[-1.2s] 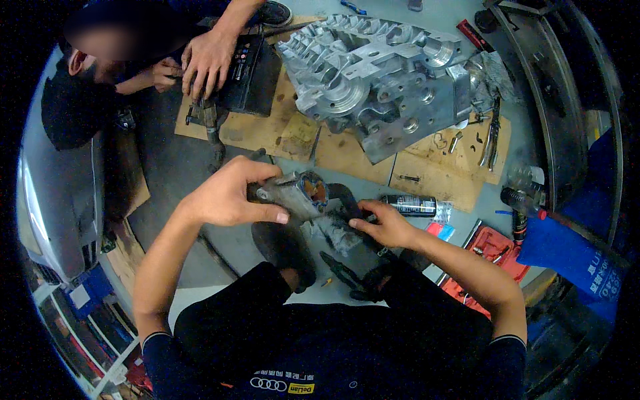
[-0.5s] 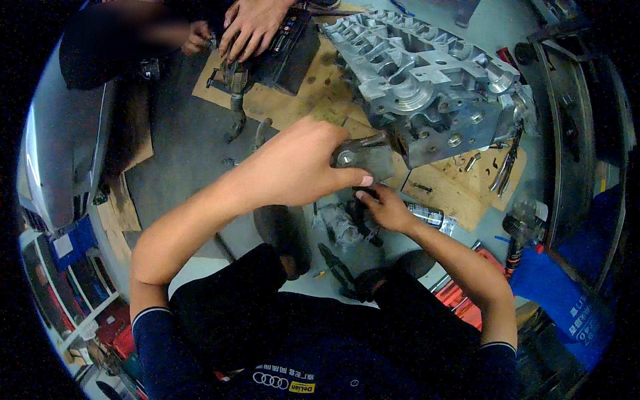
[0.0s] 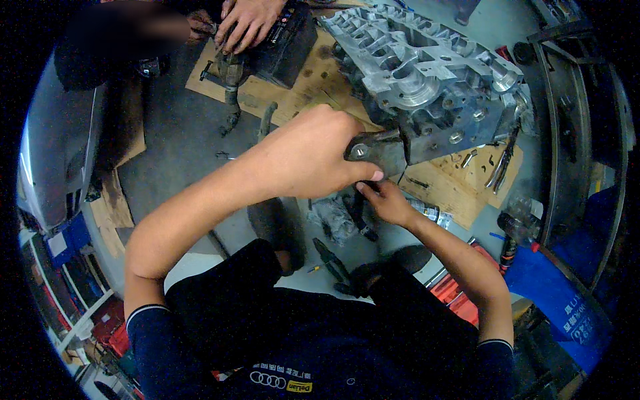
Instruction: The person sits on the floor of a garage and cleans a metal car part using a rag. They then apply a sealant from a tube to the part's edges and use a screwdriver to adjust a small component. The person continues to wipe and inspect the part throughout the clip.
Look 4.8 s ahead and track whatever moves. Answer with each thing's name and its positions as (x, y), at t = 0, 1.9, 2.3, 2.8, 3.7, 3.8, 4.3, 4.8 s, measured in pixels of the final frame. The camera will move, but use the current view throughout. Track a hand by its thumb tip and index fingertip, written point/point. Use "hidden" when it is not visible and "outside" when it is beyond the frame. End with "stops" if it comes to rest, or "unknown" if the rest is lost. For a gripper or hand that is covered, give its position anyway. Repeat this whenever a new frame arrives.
metal coolant housing with black hose: (380, 154) (379, 143) (376, 143) (376, 144) (380, 146) (377, 146) (368, 152) (249, 190)
left hand: (369, 175)/(350, 143) (369, 171)/(337, 141) (369, 172)/(338, 140) (366, 171)/(335, 141) (372, 176)/(336, 146) (370, 175)/(337, 143) (363, 182)/(332, 148) (243, 217)/(246, 187)
right hand: (359, 186)/(360, 183) (361, 203)/(361, 191) (364, 204)/(362, 190) (363, 205)/(361, 191) (363, 206)/(360, 193) (361, 208)/(357, 194) (358, 209)/(359, 194) (351, 221)/(354, 204)

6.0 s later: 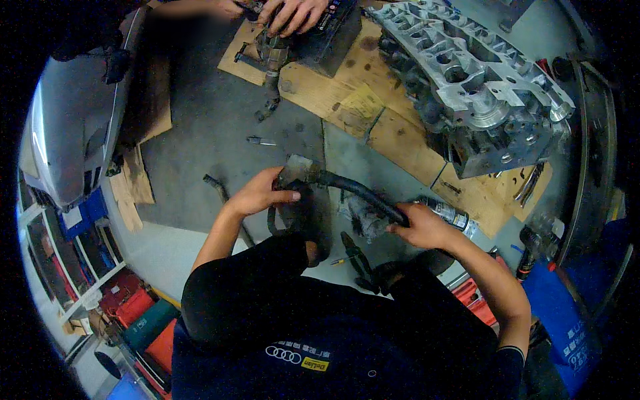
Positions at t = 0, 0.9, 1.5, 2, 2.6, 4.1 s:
metal coolant housing with black hose: (298, 174) (304, 176) (256, 156) (223, 141) (249, 149) (249, 157)
left hand: (297, 198)/(297, 182) (305, 191)/(303, 187) (251, 167)/(253, 159) (227, 167)/(200, 140) (253, 174)/(225, 137) (252, 178)/(229, 153)
right hand: (390, 229)/(395, 215) (396, 226)/(397, 209) (400, 199)/(398, 179) (400, 185)/(399, 163) (402, 195)/(400, 177) (396, 200)/(395, 180)

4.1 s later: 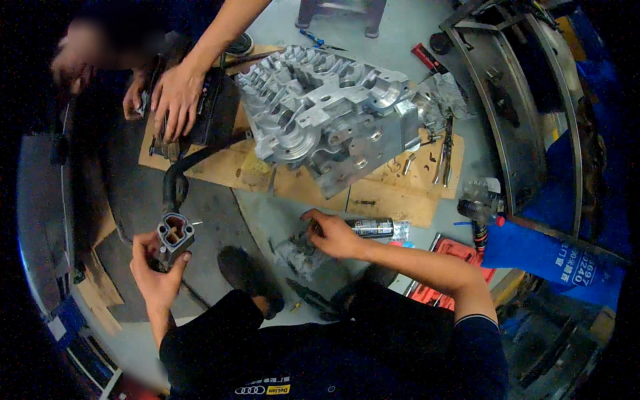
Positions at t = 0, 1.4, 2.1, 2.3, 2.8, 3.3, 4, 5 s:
metal coolant housing with black hose: (173, 238) (225, 260) (262, 233) (279, 223) (289, 213) (287, 220) (265, 224) (285, 207)
left hand: (181, 254)/(158, 238) (232, 285)/(219, 252) (272, 260)/(267, 224) (286, 251)/(282, 224) (299, 243)/(295, 220) (296, 246)/(290, 223) (269, 250)/(244, 224) (290, 224)/(265, 214)
right hand: (313, 234)/(306, 218) (317, 233)/(311, 219) (318, 233)/(313, 219) (318, 233)/(314, 219) (324, 235)/(321, 221) (323, 234)/(320, 220) (316, 234)/(309, 221) (317, 232)/(313, 218)

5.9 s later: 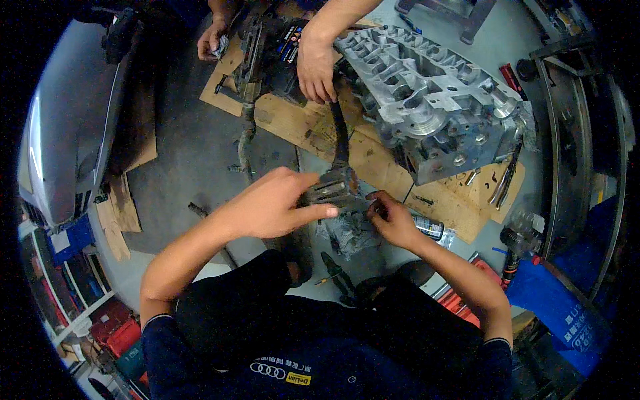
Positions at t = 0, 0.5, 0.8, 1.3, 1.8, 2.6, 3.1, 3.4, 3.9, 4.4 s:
metal coolant housing with black hose: (333, 189) (278, 201) (256, 209) (237, 204) (235, 198) stops
green-handled pliers: (338, 277) (338, 277) (338, 277) (338, 277) (335, 272) (353, 260) (288, 207) (279, 200) stops
left hand: (333, 215)/(305, 198) (281, 230)/(278, 201) (268, 227)/(266, 209) (226, 204)/(251, 205) (220, 196)/(250, 198) (216, 186)/(244, 191) (214, 187)/(246, 196) stops
right hand: (372, 213)/(372, 198) (372, 215)/(371, 200) (369, 214)/(366, 200) (355, 281)/(354, 275) (335, 287)/(345, 280) (369, 275)/(370, 272) (305, 235)/(298, 231) (299, 230)/(293, 228) stops

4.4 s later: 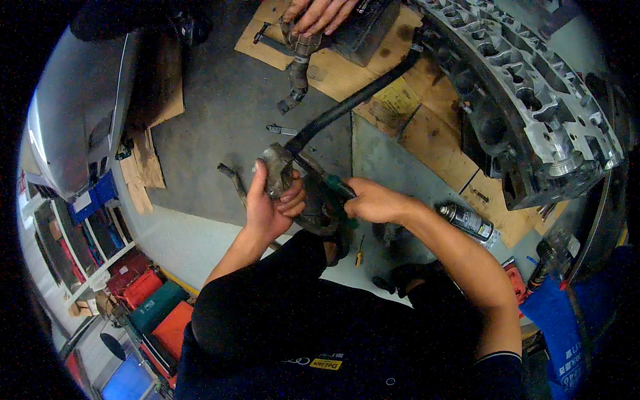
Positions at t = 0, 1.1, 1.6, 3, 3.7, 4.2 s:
metal coolant housing with black hose: (277, 168) (277, 175) (279, 177) (264, 173) (230, 251) (228, 285)
green-handled pliers: (330, 180) (348, 169) (352, 169) (395, 185) (406, 191) (406, 191)
left hand: (254, 158)/(294, 174) (256, 166)/(293, 183) (256, 168)/(293, 186) (250, 168)/(281, 182) (237, 273)/(254, 258) (260, 309)/(249, 292)
right hand: (348, 213)/(342, 206) (343, 189)/(344, 182) (349, 193)/(351, 185) (400, 210)/(399, 183) (222, 207)/(256, 201) (256, 251)/(257, 235)

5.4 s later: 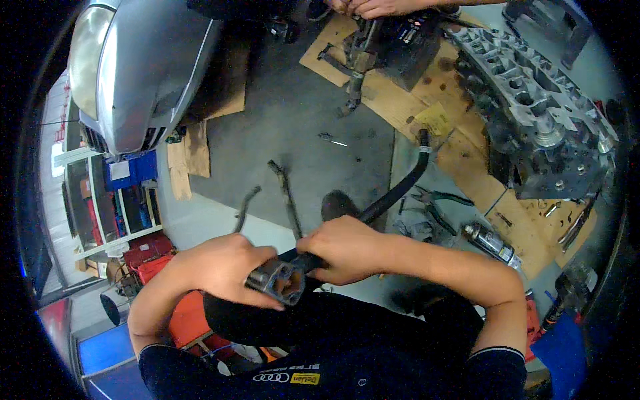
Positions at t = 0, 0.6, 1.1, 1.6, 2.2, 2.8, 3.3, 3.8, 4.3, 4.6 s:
metal coolant housing with black hose: (280, 281) (359, 212) (422, 196) (445, 186) (484, 177) (495, 175) (491, 178) (485, 175) (479, 171) (483, 170)
long dark bolt: (402, 206) (402, 206) (402, 206) (402, 206) (402, 206) (402, 206) (402, 206) (403, 200) (442, 210) (454, 199)
left hand: (277, 309)/(260, 271) (363, 247)/(328, 219) (421, 220)/(395, 197) (451, 210)/(425, 192) (476, 191)/(463, 163) (491, 190)/(454, 165) (492, 190)/(451, 162) (484, 185)/(446, 158) (480, 183)/(447, 161) (480, 181)/(452, 163)
right hand: (321, 270)/(314, 253) (375, 199)/(361, 170) (454, 223)/(460, 196) (439, 221)/(442, 200) (476, 200)/(461, 204) (465, 210)/(464, 208) (412, 211)/(416, 205) (410, 202)/(412, 198) (428, 218)/(429, 215) (439, 209)/(438, 204)

